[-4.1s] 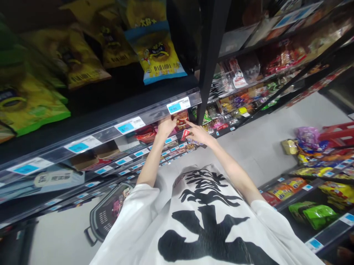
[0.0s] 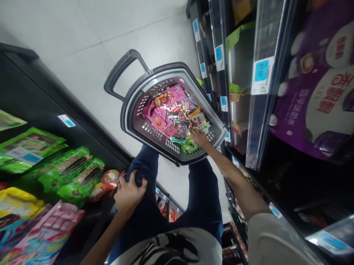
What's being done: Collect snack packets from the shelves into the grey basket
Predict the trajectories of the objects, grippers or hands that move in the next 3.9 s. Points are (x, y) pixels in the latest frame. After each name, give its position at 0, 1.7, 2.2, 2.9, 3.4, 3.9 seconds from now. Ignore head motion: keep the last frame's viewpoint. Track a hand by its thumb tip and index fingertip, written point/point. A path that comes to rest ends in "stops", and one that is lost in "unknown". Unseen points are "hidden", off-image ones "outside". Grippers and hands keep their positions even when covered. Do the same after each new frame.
bunch of green and white snack packets: (191, 142) (198, 141) outside hidden hidden outside
left hand: (143, 177)/(135, 171) (147, 187)/(143, 180) outside unknown
right hand: (197, 138)/(190, 132) (205, 152)/(204, 139) outside unknown

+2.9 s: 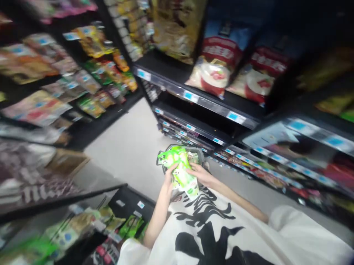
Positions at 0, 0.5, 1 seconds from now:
bunch of green and white snack packets: (180, 168) (204, 178) (233, 238)
left hand: (180, 163)/(182, 161) (207, 182)/(208, 180) (246, 240)/(243, 238)
right hand: (184, 170)/(181, 164) (209, 193)/(213, 197) (252, 263)/(236, 229)

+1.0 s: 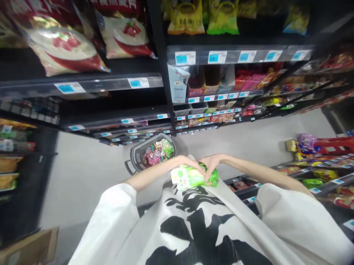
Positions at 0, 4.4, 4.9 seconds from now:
bunch of green and white snack packets: (192, 177) (209, 123) (208, 132)
left hand: (202, 171)/(203, 171) (204, 119)/(206, 117) (202, 129)/(203, 123)
right hand: (205, 181)/(195, 169) (220, 117)/(215, 118) (217, 98)/(217, 99)

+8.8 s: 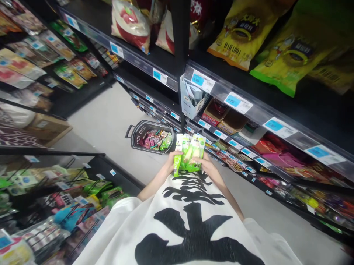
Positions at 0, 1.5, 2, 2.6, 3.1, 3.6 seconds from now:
bunch of green and white snack packets: (184, 155) (177, 153) (177, 153) (177, 153) (178, 147) (178, 149)
right hand: (193, 158)/(193, 151) (224, 136)/(225, 136) unknown

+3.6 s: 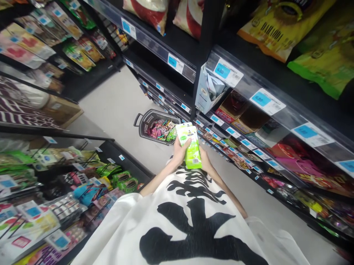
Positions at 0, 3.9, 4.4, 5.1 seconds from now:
bunch of pink snack packets: (157, 130) (157, 131) (154, 132) (165, 134)
left hand: (191, 140)/(186, 135) (152, 131)/(149, 128) (151, 131)/(153, 130) (162, 132)/(163, 131)
right hand: (192, 150)/(189, 146) (157, 134)/(160, 131) (152, 129)/(152, 131) (162, 131)/(165, 133)

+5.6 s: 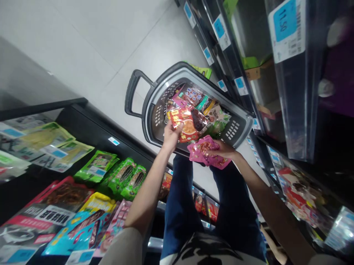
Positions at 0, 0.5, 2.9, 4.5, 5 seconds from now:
bunch of pink snack packets: (209, 152) (218, 157) hidden outside outside
bunch of red and assorted snack packets: (185, 124) hidden hidden outside hidden
right hand: (206, 153)/(204, 146) (219, 154)/(218, 147) unknown

